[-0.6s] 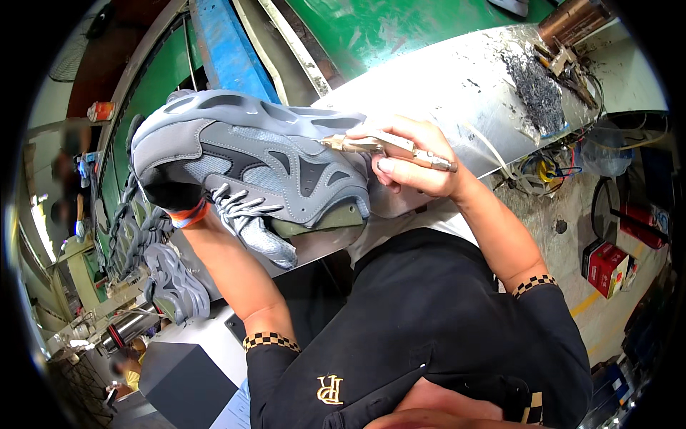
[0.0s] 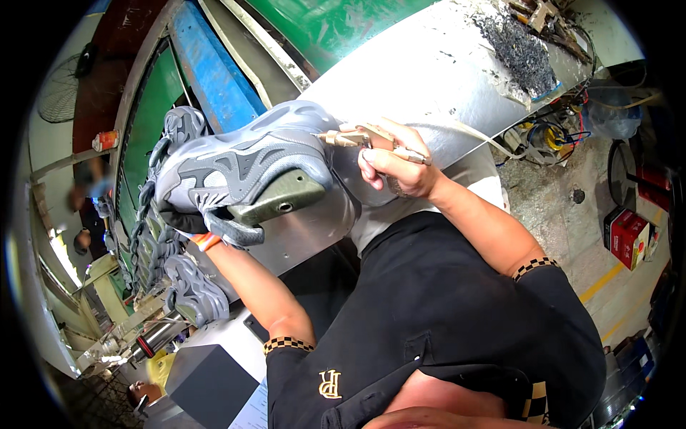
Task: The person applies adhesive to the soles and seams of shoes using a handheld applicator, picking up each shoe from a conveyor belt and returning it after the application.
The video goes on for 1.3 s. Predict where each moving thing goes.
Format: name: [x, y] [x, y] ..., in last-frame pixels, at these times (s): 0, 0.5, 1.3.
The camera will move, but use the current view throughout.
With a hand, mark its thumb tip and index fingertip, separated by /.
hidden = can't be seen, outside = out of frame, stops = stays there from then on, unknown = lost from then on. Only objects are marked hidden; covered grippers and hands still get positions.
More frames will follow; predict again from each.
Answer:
gray sneaker on a green last: [249, 175] [275, 195] [279, 211]
metal adhesive applicator gun: [373, 142] [339, 149] [324, 182]
left hand: [159, 207]/[164, 178] [236, 260]/[246, 246] [295, 274]/[315, 252]
right hand: [368, 157]/[341, 134] [330, 154]/[316, 150] [318, 195]/[305, 177]

